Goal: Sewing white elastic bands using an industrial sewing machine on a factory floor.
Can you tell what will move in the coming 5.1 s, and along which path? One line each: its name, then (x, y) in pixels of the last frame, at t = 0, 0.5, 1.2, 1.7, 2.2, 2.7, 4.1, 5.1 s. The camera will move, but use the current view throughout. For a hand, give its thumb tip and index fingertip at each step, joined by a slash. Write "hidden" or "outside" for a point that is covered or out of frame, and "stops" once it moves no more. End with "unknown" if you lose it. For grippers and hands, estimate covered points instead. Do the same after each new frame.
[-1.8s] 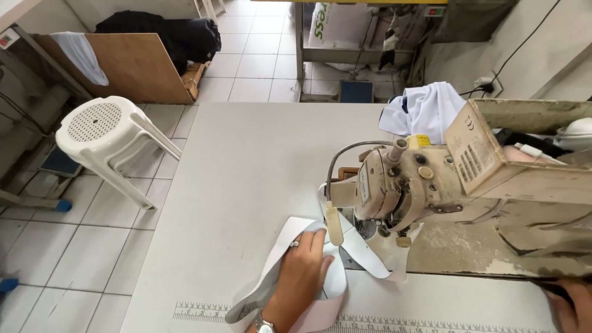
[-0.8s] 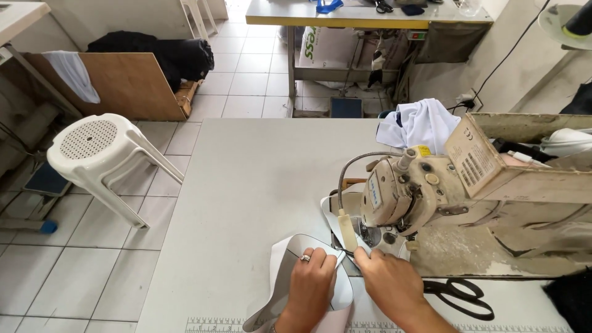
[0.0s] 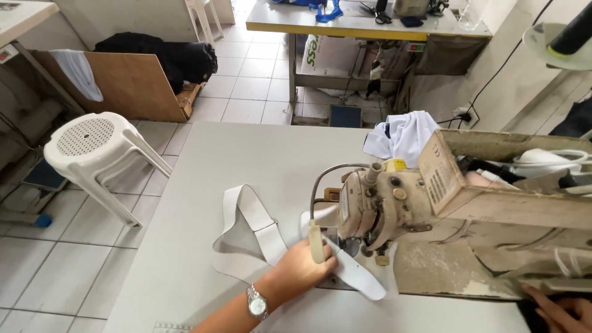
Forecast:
white elastic band: (347, 261) (352, 252) (334, 245) (314, 228) (338, 256) (342, 258) (327, 273) (328, 245)
large black scissors: (546, 298) (516, 290) stops
left hand: (327, 258)/(324, 263) (335, 259)/(335, 265) (341, 270)/(331, 266) (344, 267)/(333, 254) (356, 279)/(353, 272) (353, 303)/(339, 277) (329, 248)/(328, 242) (340, 275)/(330, 274)
right hand: (538, 309)/(523, 287) (417, 313)/(416, 298) (353, 281)/(347, 262) (359, 267)/(357, 245) (363, 278)/(372, 256) (363, 279)/(359, 260) (371, 280)/(362, 263) (348, 296)/(348, 270)

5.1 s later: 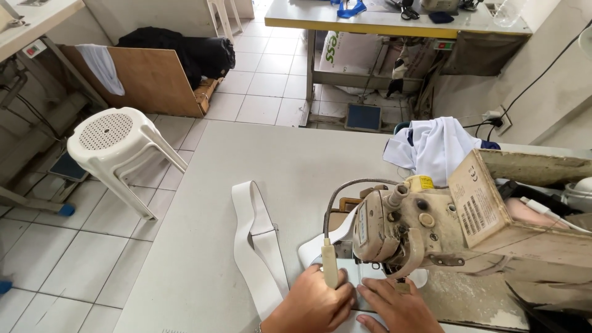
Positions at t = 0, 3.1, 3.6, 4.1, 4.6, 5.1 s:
white elastic band: (340, 264) (313, 222) stops
white elastic band: hidden hidden hidden outside outside (347, 293)

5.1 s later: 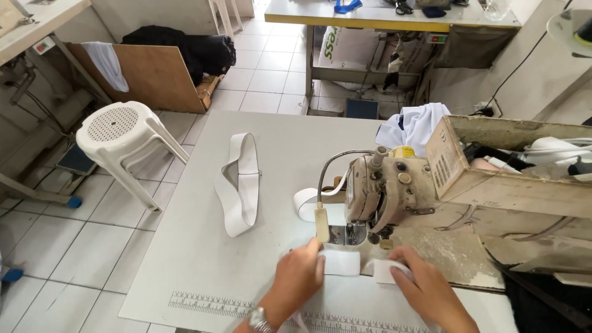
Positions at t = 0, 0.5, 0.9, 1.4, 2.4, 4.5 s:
white elastic band: (313, 203) (313, 203) (313, 203) (313, 203) (313, 203) (275, 259)
white elastic band: (344, 265) (357, 258) (352, 247) (352, 247) (339, 248) (349, 256)
large black scissors: (546, 294) (546, 294) (546, 294) (546, 294) (546, 294) (405, 282)
left hand: (321, 259)/(319, 255) (355, 264)/(347, 267) (351, 265)/(343, 263) (347, 261)/(344, 273) (348, 250)/(345, 254) (323, 255)/(322, 249)
right hand: (393, 266)/(389, 264) (364, 252)/(395, 263) (361, 258)/(373, 247) (365, 264)/(365, 251) (365, 275)/(356, 258) (399, 286)/(403, 272)

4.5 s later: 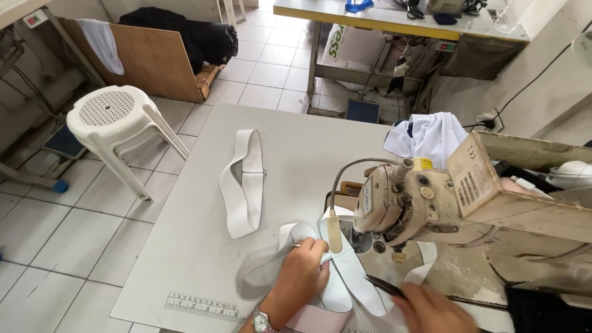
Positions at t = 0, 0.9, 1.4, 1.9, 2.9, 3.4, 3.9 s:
white elastic band: (276, 266) (271, 273) (274, 236) (252, 243) stops
white elastic band: (359, 276) (359, 276) (359, 276) (389, 284) (392, 288) (363, 276) (368, 269)
large black scissors: (407, 296) (404, 299) (507, 305) (547, 320) stops
left hand: (324, 263)/(323, 258) (320, 263)/(320, 258) (269, 223)/(261, 206) (374, 246)/(353, 238) (382, 266)/(384, 270) outside/(395, 330) (409, 329)/outside
right hand: (399, 299)/(403, 285) (347, 270)/(355, 280) (490, 310)/(476, 280) (451, 294)/(451, 277) (451, 312)/(444, 302) (399, 313)/(384, 295) unknown

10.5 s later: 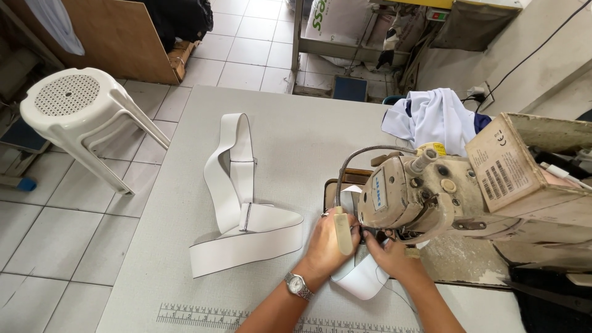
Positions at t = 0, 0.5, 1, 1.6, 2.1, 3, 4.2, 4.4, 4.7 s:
right hand: (363, 233)/(382, 238) (362, 231)/(387, 240) (362, 231)/(371, 241) (364, 230)/(377, 263) (363, 230)/(373, 259) (363, 233)/(377, 247) (365, 233)/(378, 228) stops

